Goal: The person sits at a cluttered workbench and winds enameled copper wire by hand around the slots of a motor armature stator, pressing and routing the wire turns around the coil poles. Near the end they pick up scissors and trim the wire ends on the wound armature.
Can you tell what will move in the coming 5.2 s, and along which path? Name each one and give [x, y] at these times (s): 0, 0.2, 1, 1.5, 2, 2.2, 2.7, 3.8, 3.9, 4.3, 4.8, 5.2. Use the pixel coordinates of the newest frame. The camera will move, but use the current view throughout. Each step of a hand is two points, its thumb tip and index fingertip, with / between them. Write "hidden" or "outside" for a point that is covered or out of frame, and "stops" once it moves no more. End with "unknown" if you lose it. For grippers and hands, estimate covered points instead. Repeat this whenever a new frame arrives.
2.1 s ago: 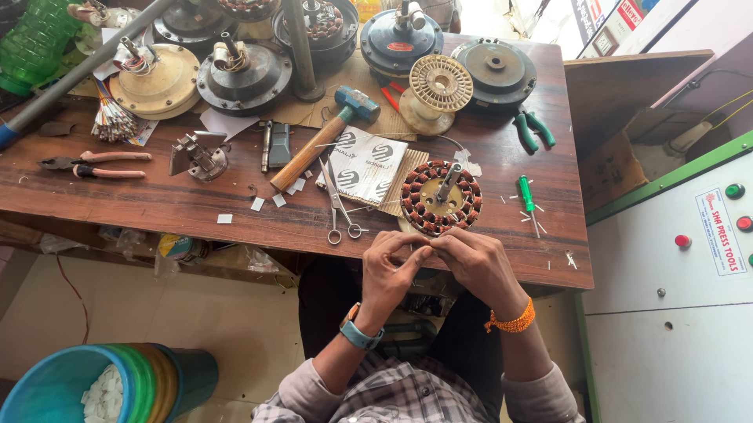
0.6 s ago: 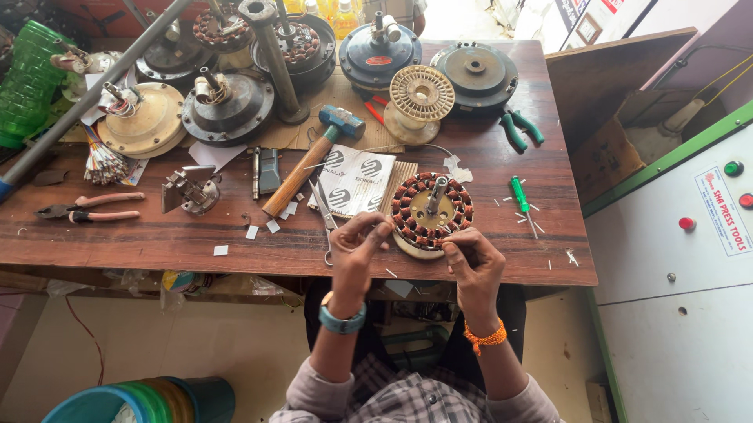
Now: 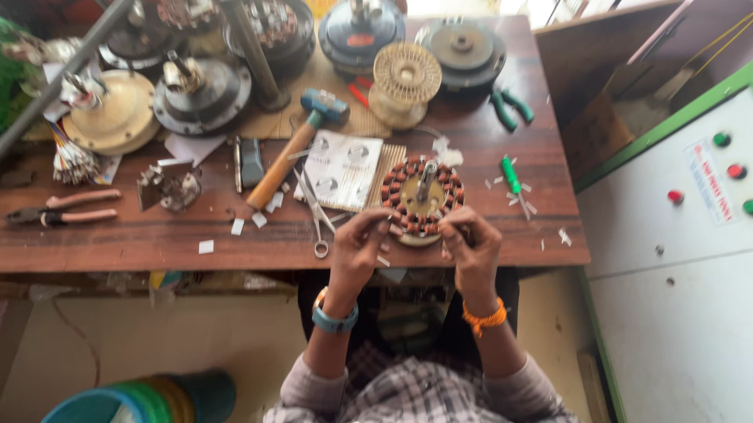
left hand: [390, 222]/[399, 211] [397, 220]/[404, 209] [418, 229]/[414, 218] [419, 230]/[414, 220] [417, 231]/[416, 219] [416, 228]/[415, 218] [414, 228]/[415, 219] [425, 230]/[424, 220] [425, 230]/[424, 220] [407, 232]/[392, 206] [405, 234]/[396, 220] [407, 230]/[404, 222]
right hand: [443, 226]/[442, 228] [449, 223]/[446, 226] [445, 225]/[447, 232] [443, 225]/[446, 231] [428, 229]/[432, 222] [431, 231]/[433, 216] [428, 232]/[427, 220] [436, 225]/[435, 214] stops

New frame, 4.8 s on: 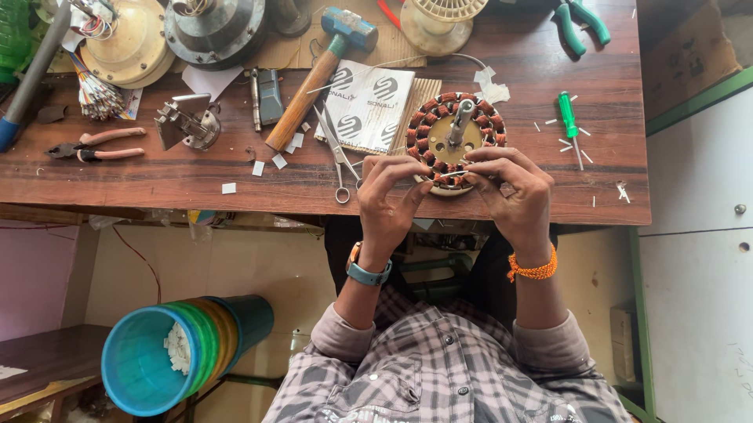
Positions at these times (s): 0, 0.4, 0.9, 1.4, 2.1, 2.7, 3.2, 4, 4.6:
left hand: [433, 183]/[424, 166] [435, 178]/[432, 169] [440, 179]/[435, 165] [435, 167]/[435, 153] [454, 178]/[449, 166] [483, 179]/[474, 165] [443, 156]/[436, 151] [433, 146]/[412, 113] [407, 136]/[390, 101]
right hand: [468, 172]/[469, 164] [467, 172]/[468, 163] [468, 172]/[469, 163] [468, 170]/[470, 161] [473, 173]/[476, 159] [480, 171]/[475, 158] [519, 147]/[509, 142] [491, 128]/[497, 127] [516, 153]/[518, 171]

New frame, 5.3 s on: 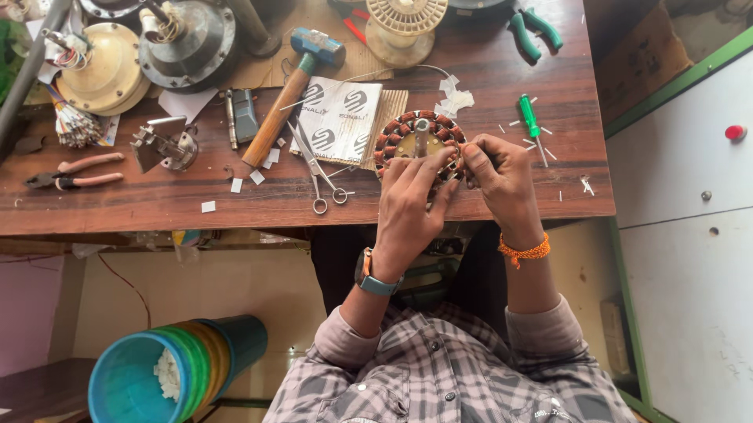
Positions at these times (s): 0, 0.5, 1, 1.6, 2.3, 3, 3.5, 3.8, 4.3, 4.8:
copper-wound motor stator with shaft: [420, 152] [417, 154] [418, 153] [421, 152] [425, 149] [435, 149] stops
left hand: [455, 181]/[453, 149] [450, 185]/[450, 171] [450, 186]/[450, 173] [450, 184]/[450, 173] [456, 180]/[453, 171] [467, 180]/[461, 168] stops
right hand: [468, 144]/[458, 161] [467, 152]/[460, 171] [467, 151]/[460, 169] [469, 153]/[462, 166] [497, 169]/[501, 161] [474, 169]/[483, 163] [484, 181]/[490, 155] [468, 184]/[475, 172] [496, 160]/[483, 168] [483, 179]/[477, 170]

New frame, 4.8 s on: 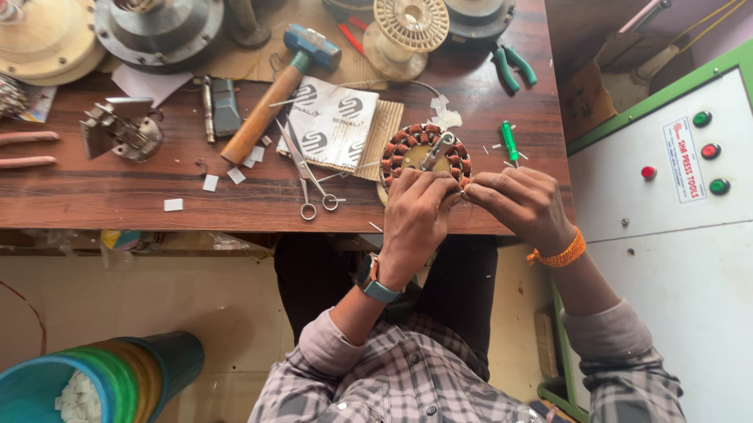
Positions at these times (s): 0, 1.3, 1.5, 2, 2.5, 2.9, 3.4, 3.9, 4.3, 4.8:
right hand: [473, 195]/[471, 186] [491, 205]/[497, 189] [494, 214]/[498, 191] [500, 203]/[504, 201] [501, 212]/[518, 190] [512, 202]/[516, 188] [506, 195]/[505, 188] [486, 197]/[484, 184] [476, 205]/[486, 192] [522, 185]/[485, 229]

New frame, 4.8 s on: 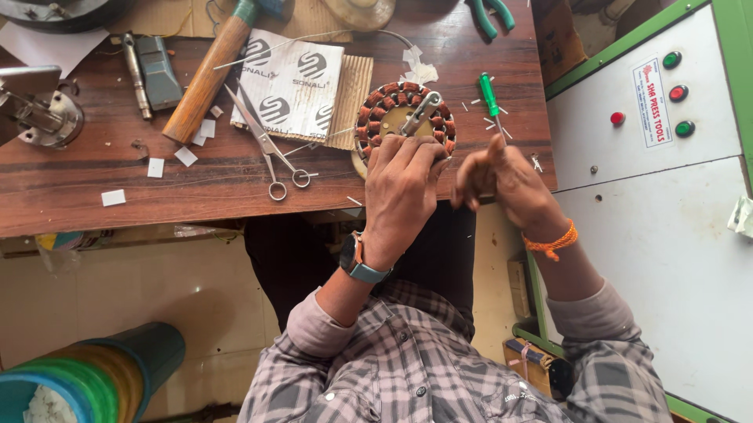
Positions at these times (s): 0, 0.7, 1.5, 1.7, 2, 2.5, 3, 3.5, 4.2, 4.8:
copper-wound motor stator with shaft: [405, 128] [401, 129] [400, 128] [401, 127] [402, 128] [403, 128] [402, 127] [402, 128] [409, 124] [417, 118]
left hand: [444, 161]/[440, 153] [435, 162]/[433, 153] [434, 161]/[432, 153] [435, 160]/[433, 151] [437, 160]/[434, 153] [438, 161]/[435, 153] [436, 161]/[435, 152] [436, 161]/[435, 153] [438, 165]/[444, 152] [454, 147]/[448, 133]
right hand: [505, 143]/[467, 192] [485, 144]/[491, 119] [482, 150]/[473, 144] [465, 152]/[451, 141] [457, 164]/[450, 155] [466, 139]/[452, 159] [452, 167]/[452, 158] [465, 149]/[474, 131] [473, 135]/[478, 124] [483, 116]/[477, 117]

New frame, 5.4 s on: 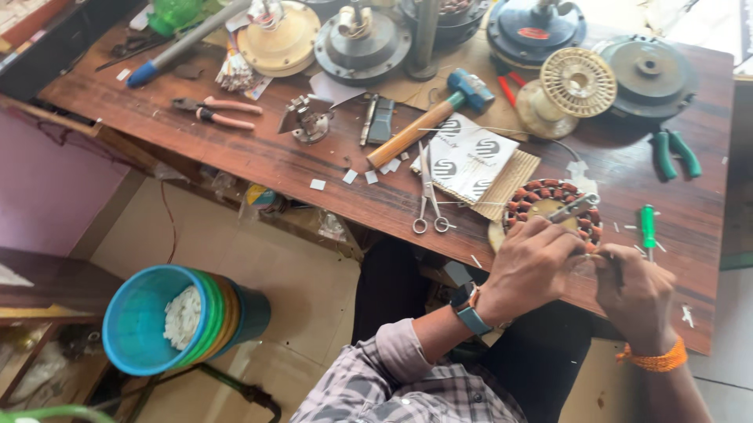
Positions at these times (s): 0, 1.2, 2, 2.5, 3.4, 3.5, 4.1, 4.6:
bundle of colored wires with white sleeves: [237, 68] [237, 68] [236, 75] [166, 10] [460, 305] [456, 303] [447, 280] [323, 48]
single sleeved multicolor lead wire: hidden hidden hidden hidden hidden [431, 299] [332, 370] [317, 299]
left hand: [577, 259]/[583, 248] [515, 245]/[519, 226] [221, 69]/[218, 78] outside [429, 294]/[435, 295] [423, 273]/[433, 287] [283, 316]/[309, 334] [283, 290]/[278, 264]
right hand: [597, 253]/[603, 247] [687, 266]/[682, 260] [595, 210]/[609, 207] [564, 206]/[587, 200] [478, 304]/[435, 282] [471, 299]/[438, 284] [454, 252]/[440, 254] [340, 120]/[339, 97]

